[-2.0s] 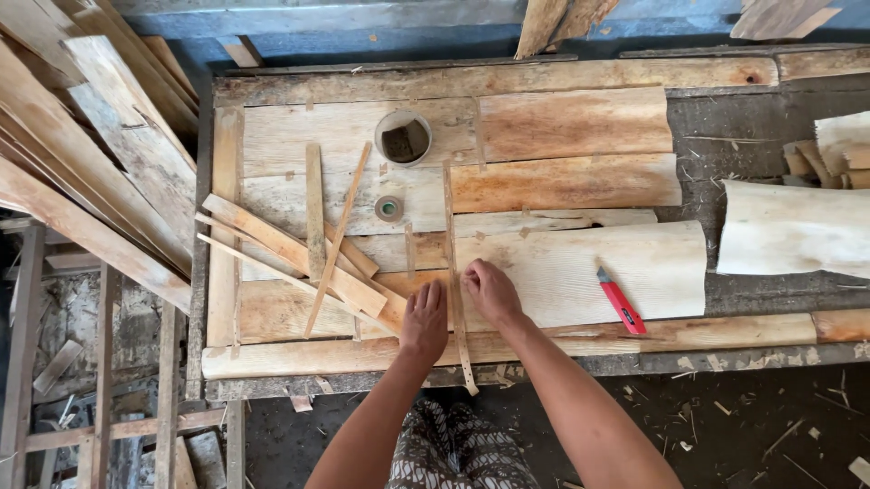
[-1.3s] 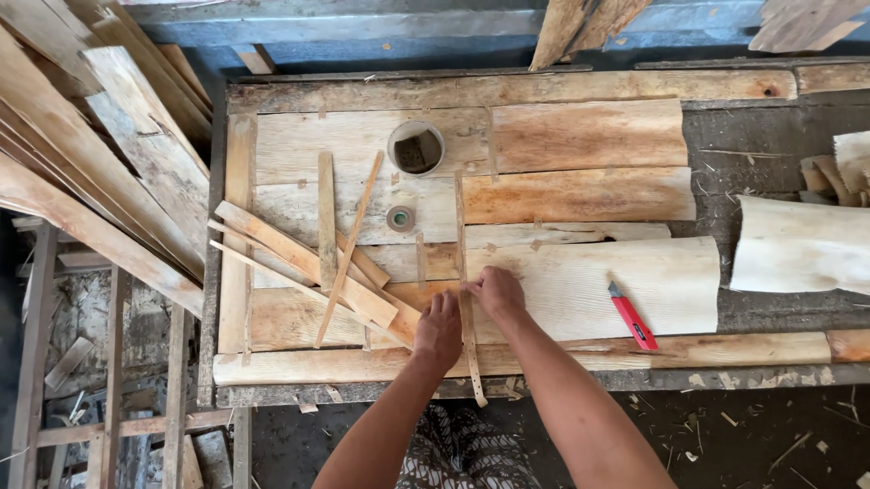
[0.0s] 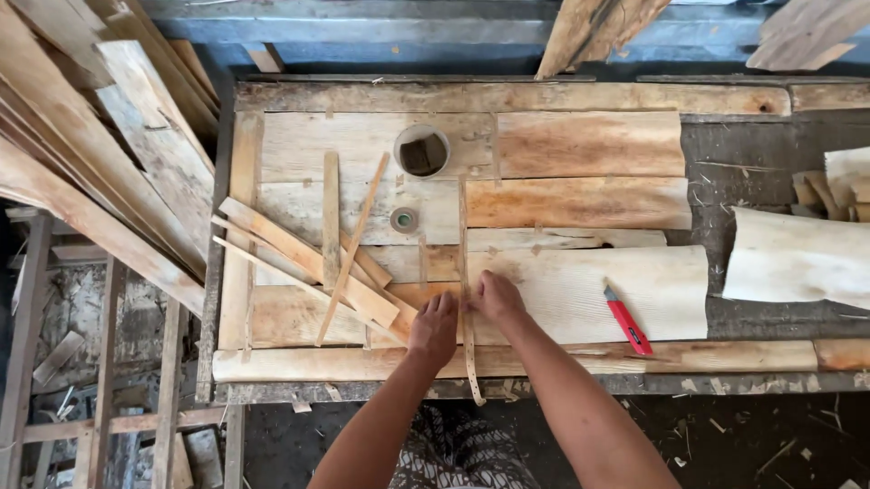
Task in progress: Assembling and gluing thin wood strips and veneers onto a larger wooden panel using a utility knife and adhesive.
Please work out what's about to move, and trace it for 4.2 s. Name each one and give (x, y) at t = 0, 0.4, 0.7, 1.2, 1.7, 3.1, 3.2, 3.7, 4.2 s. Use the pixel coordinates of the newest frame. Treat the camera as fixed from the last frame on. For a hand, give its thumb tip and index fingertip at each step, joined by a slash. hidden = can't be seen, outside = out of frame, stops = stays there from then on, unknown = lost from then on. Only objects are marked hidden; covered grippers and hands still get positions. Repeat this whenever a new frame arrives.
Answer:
left hand: (448, 329)/(453, 303) (448, 327)/(454, 301) (449, 328)/(456, 300) (448, 336)/(467, 306) (447, 327)/(468, 302) (464, 340)/(468, 305) (446, 326)/(465, 305) stops
right hand: (462, 306)/(482, 294) (470, 304)/(483, 291) (468, 314)/(481, 287) (467, 317)/(480, 285) (475, 325)/(488, 323) (469, 320)/(489, 316) (468, 324)/(487, 318) (468, 333)/(486, 318) (468, 345)/(485, 301)

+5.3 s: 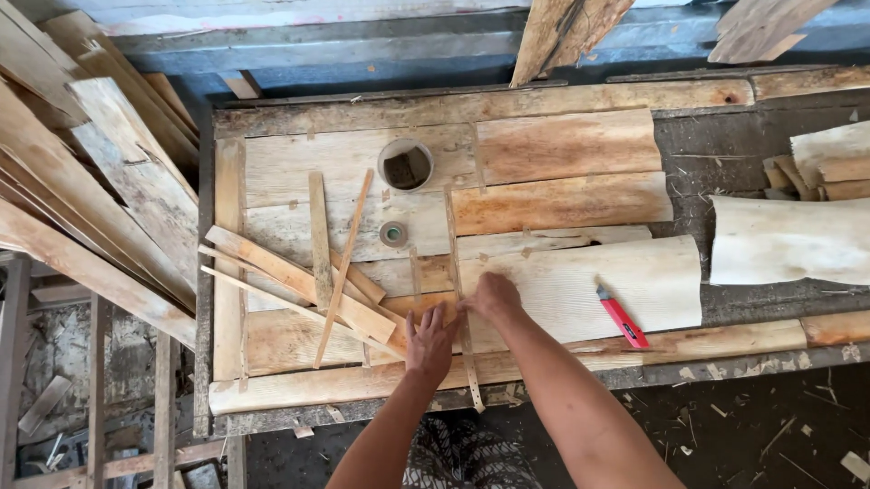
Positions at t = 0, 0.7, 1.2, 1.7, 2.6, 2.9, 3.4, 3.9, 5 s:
brown paper tape strip: (472, 379) (472, 377) (471, 377) (472, 377) (468, 380) (468, 380) (468, 381) (470, 385) (454, 386)
left hand: (442, 340)/(460, 311) (443, 342)/(461, 311) (443, 333)/(459, 311) (449, 335)/(451, 317) (475, 391)/(463, 396) (479, 391)/(469, 398) (473, 393)/(463, 397) (477, 385)/(473, 392) (458, 383)/(455, 387)
right hand: (458, 309)/(483, 297) (453, 299)/(487, 289) (465, 313)/(478, 308) (463, 348)/(487, 330) (463, 353)/(483, 341) (464, 356)/(483, 342) (464, 358)/(483, 343) (465, 365)/(483, 334) (463, 357)/(479, 337)

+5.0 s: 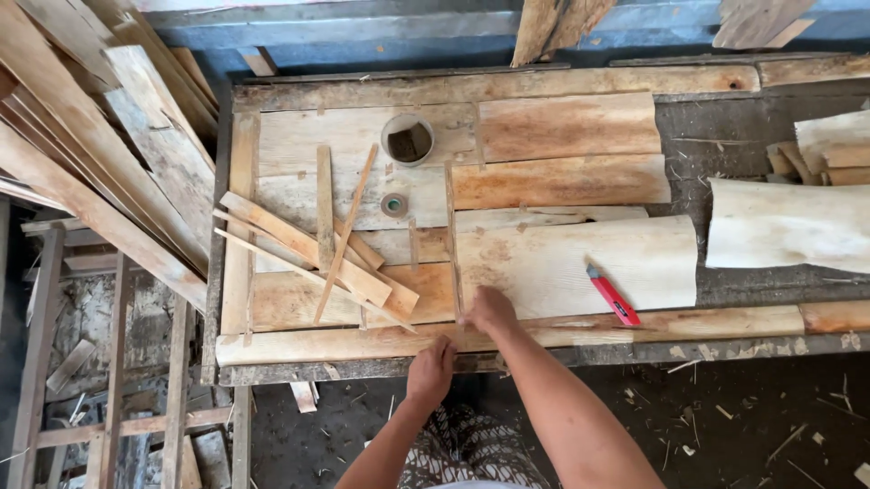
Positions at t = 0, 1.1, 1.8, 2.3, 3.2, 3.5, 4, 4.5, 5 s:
brown paper tape strip: (450, 346) (428, 322) (419, 319) (414, 319) (396, 318) (361, 306) (361, 323) (401, 308) (447, 262)
left hand: (453, 344)/(450, 348) (433, 316)/(434, 326) (425, 314)/(427, 322) (418, 313)/(423, 324) (402, 324)/(399, 315) (370, 312)/(371, 304) (367, 327)/(371, 322) (400, 313)/(400, 295) (438, 276)/(439, 268)
right hand: (461, 326)/(478, 309) (455, 290)/(486, 282) (453, 284)/(487, 288) (453, 283)/(486, 290) (477, 287)/(480, 289) (469, 309)/(469, 306) (413, 326)/(430, 292) (415, 299)/(415, 304) (455, 259)/(458, 264)

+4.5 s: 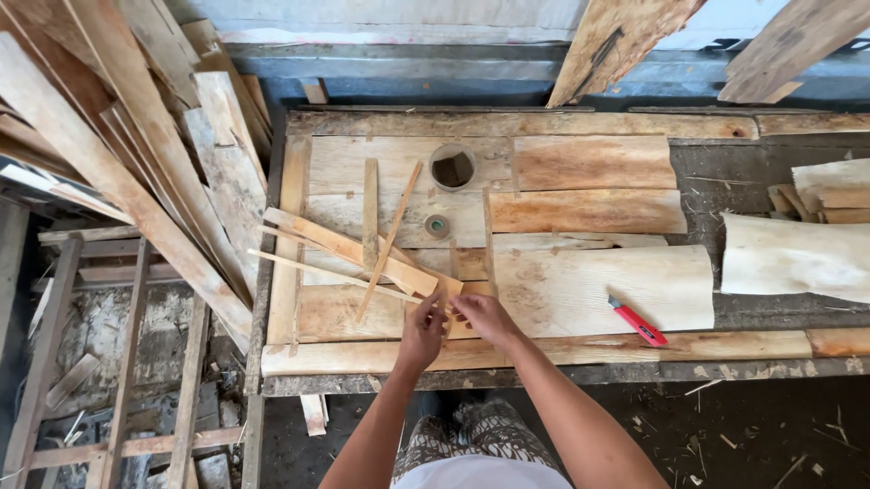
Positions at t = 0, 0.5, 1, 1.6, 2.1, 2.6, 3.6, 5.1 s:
brown paper tape strip: (443, 307) (487, 265) (485, 217) (469, 160) (456, 157) (452, 174) (472, 222) (465, 331)
plastic cup with dark sponge: (451, 167) (451, 167) (451, 167) (451, 167) (451, 167) (450, 156) (463, 147) (463, 147)
bunch of thin wood strips: (362, 255) (370, 238) stops
left hand: (441, 312)/(441, 295) (480, 277)/(479, 270) (476, 225)/(471, 231) (456, 172)/(449, 190) (450, 173)/(446, 187) (449, 183)/(449, 198) (466, 238)/(467, 247) (461, 348)/(464, 362)
right hand: (457, 298)/(454, 304) (495, 262)/(497, 267) (498, 207)/(501, 212) (474, 150)/(479, 156) (450, 161)/(481, 142) (451, 161)/(476, 152) (472, 201)/(473, 202) (464, 315)/(469, 314)

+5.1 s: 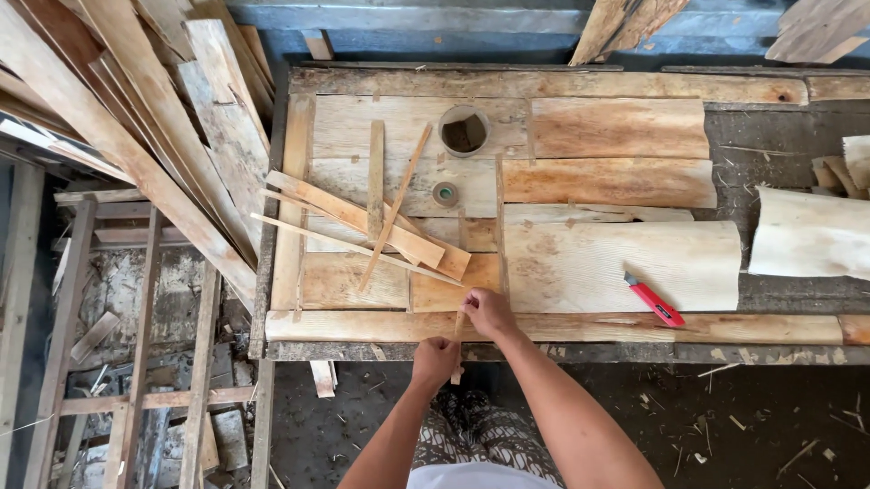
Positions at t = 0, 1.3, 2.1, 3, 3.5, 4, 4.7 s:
brown paper tape strip: (459, 325) (459, 330) (466, 335) (435, 303) (434, 301) (435, 298) (433, 305)
left hand: (454, 342)/(457, 356) (456, 343)/(457, 351) (473, 344)/(470, 346) (435, 303)/(444, 317) (434, 303)/(442, 317) (432, 298)/(443, 315) (431, 305)/(437, 324)

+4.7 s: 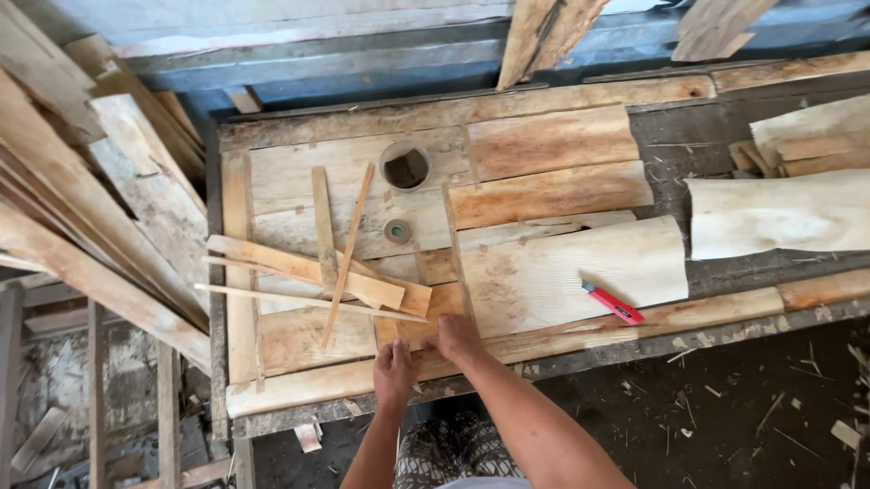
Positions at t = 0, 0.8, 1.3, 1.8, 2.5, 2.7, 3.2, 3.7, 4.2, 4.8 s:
brown paper tape strip: (400, 340) (408, 349) (441, 344) (514, 330) (556, 304) (528, 289) (452, 242) (400, 210) (408, 209) (490, 211)
plastic cup with dark sponge: (404, 166) (404, 166) (404, 166) (404, 166) (404, 166) (404, 166) (404, 166) (404, 166) (411, 172) (510, 185)
left hand: (398, 340)/(407, 357) (402, 341)/(414, 354) (440, 347)/(452, 357) (515, 337)/(520, 339) (564, 315)/(562, 314) (537, 300)/(536, 299) (457, 250)/(465, 256) (404, 218)/(414, 224) (412, 217)/(421, 221) (490, 214)/(498, 221)
right hand: (421, 346)/(442, 331) (426, 337)/(444, 327) (455, 344)/(454, 346) (522, 338)/(522, 339) (574, 313)/(571, 316) (559, 301)/(556, 303) (485, 245)/(485, 245) (412, 179)/(424, 177) (429, 181)/(435, 179) (525, 197)/(530, 196)

